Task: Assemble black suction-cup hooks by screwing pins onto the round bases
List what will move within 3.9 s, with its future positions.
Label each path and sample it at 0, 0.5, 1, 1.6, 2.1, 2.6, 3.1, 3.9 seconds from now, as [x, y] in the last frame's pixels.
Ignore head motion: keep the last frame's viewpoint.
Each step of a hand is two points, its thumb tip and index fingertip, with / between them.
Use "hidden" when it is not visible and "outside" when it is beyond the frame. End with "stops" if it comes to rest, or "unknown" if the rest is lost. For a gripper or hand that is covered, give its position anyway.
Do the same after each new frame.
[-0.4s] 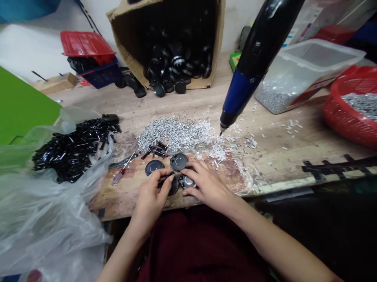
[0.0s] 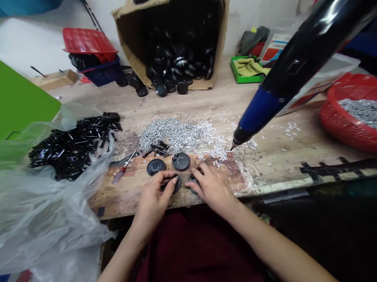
round black suction-cup base: [194, 181] [194, 180] [195, 182] [195, 182] [194, 181] [199, 186] [193, 196] [190, 191]
black plastic hook lever: [169, 182] [182, 182] [196, 180] hidden hidden [191, 178] [185, 182] [175, 187]
left hand: [177, 181]/[176, 176] [188, 182]/[188, 178] [195, 183]/[198, 179] [198, 185]/[199, 183] [197, 190]/[200, 192] [192, 181]/[193, 177] [184, 190]/[188, 186] [180, 188]/[182, 183]
right hand: [189, 182]/[190, 171] [198, 174]/[193, 170] [201, 182]/[195, 174] [201, 182]/[197, 174] [202, 179]/[196, 176] [194, 213]/[201, 170] [190, 213]/[188, 180] [186, 210]/[189, 172]

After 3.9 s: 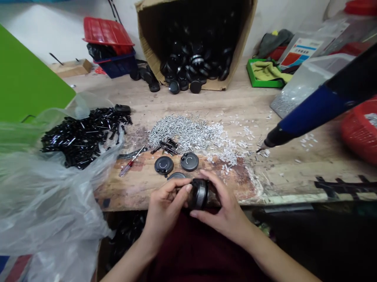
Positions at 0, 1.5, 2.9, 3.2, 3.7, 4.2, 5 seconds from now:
round black suction-cup base: [199, 193] [207, 177] [222, 165] [223, 165] [224, 170] [224, 177] [225, 178]
black plastic hook lever: [185, 188] hidden [227, 173] [228, 173] [228, 178] [228, 184] [231, 187]
left hand: [190, 189]/[191, 184] [197, 184]/[201, 177] [206, 146]/[202, 149] [206, 148]/[203, 149] [221, 164]/[227, 162] [217, 170]/[226, 169] [217, 181]/[229, 174]
right hand: [195, 213]/[201, 174] [207, 188]/[208, 167] [230, 168]/[228, 155] [231, 168]/[229, 155] [231, 170]/[230, 158] [234, 174]/[228, 162] [230, 176]/[227, 163]

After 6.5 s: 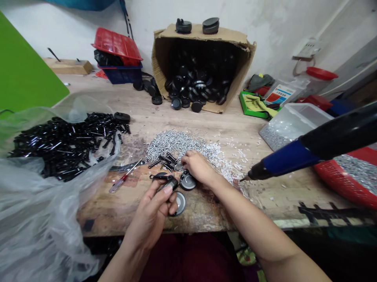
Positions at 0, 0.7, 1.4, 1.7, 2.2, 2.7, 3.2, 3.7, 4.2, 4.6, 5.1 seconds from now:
round black suction-cup base: [167, 186] [158, 187] [172, 202] [188, 208] [224, 216] [226, 215] [211, 217] [208, 214] [208, 213] [207, 215] [209, 223]
black plastic hook lever: [160, 178] [154, 177] [172, 187] [183, 193] [219, 200] [223, 201] [207, 203] [205, 202] [207, 201] [208, 202] [212, 208]
blue and black electric screwdriver: [324, 143] [324, 143] [324, 143] [324, 143] [324, 143] [324, 143] hidden hidden hidden hidden outside
left hand: [172, 186]/[171, 179] [167, 186]/[166, 180] [187, 199]/[178, 181] [201, 209]/[188, 185] [230, 218]/[218, 193] [226, 214]/[220, 203] [221, 216]/[211, 202] [220, 214]/[208, 198] [219, 212]/[209, 201] [220, 214]/[208, 207] [224, 221]/[214, 217]
right hand: [184, 165]/[183, 168] [177, 151]/[174, 152] [182, 187]/[186, 190] [193, 198]/[200, 196] [226, 205]/[228, 205] [315, 179]/outside [290, 201]/[310, 183] [300, 266]/[295, 245] [277, 249]/[275, 244] [267, 249]/[279, 250] [268, 239]/[323, 233]

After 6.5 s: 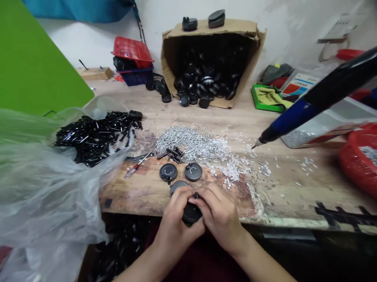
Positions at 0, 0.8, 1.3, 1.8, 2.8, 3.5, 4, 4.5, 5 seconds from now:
round black suction-cup base: [192, 210] [135, 182] [137, 180] stops
black plastic hook lever: [195, 197] [153, 182] [135, 175] stops
black plastic hook lever: hidden hidden hidden hidden [186, 162] [185, 179] [190, 185] [172, 186] [162, 191]
left hand: [202, 213]/[201, 195] [142, 186]/[134, 169] [176, 154]/[176, 156] [180, 153]/[182, 154] [192, 166]/[193, 160] [192, 185]/[187, 175] [196, 191]/[194, 181] [180, 188]/[178, 183] [168, 191]/[167, 187]
right hand: [197, 198]/[192, 198] [138, 178]/[137, 177] [215, 167]/[208, 166] [231, 165]/[227, 167] [210, 168]/[206, 168] [193, 181]/[200, 179] [195, 185]/[206, 184] [189, 185]/[192, 177] [176, 201]/[174, 197]

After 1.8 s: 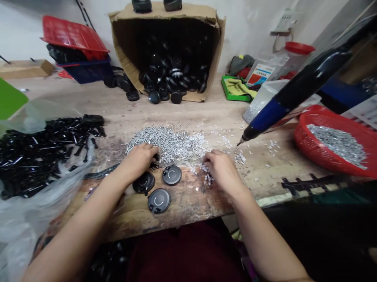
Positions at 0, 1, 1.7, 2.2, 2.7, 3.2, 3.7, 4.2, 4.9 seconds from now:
round black suction-cup base: [159, 201] [159, 201] [159, 201] [159, 201] [159, 201] [158, 199] [169, 204] stops
black plastic hook lever: hidden [157, 171] [155, 193] [162, 199] [143, 203] [135, 209] [165, 204] [174, 201] [174, 201]
left hand: [154, 159]/[157, 159] [164, 174]/[166, 167] [165, 198]/[157, 188] [169, 204]/[167, 192] [152, 204]/[151, 197] [143, 207]/[142, 201] [166, 208]/[169, 203] [169, 209]/[175, 206] [166, 214]/[178, 201]
right hand: [208, 161]/[205, 164] [184, 173]/[179, 174] [166, 193]/[172, 189] [167, 198]/[179, 194] [162, 199]/[165, 187] [155, 214]/[153, 210] [176, 206]/[173, 196] [177, 203]/[172, 198] [179, 203]/[171, 199]

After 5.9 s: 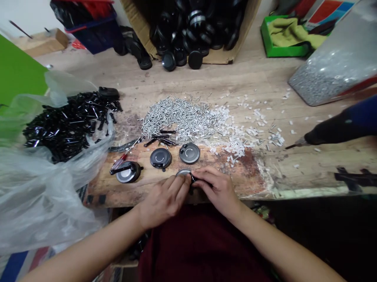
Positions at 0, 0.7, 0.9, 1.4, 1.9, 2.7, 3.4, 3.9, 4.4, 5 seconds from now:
round black suction-cup base: [186, 179] [187, 202] [188, 205] [190, 207] [198, 179] [219, 166] [216, 179] [210, 184] [204, 183] [172, 178]
black plastic hook lever: [191, 179] [177, 192] [178, 194] [176, 196] [195, 187] [224, 173] [217, 192] [213, 196] [213, 190] [168, 162]
left hand: [184, 191]/[194, 179] [179, 196]/[184, 188] [178, 199]/[184, 192] [179, 200]/[186, 194] [187, 185]/[189, 173] [205, 137]/[202, 140] [207, 176]/[212, 175] [201, 183]/[208, 184] [201, 198]/[211, 177] [178, 180]/[177, 166]
right hand: [197, 181]/[188, 175] [181, 221]/[183, 184] [182, 223]/[181, 188] [184, 229]/[182, 191] [196, 189]/[196, 163] [226, 167]/[226, 152] [222, 178]/[222, 150] [216, 183]/[217, 150] [210, 180]/[211, 159] [208, 133]/[204, 137]

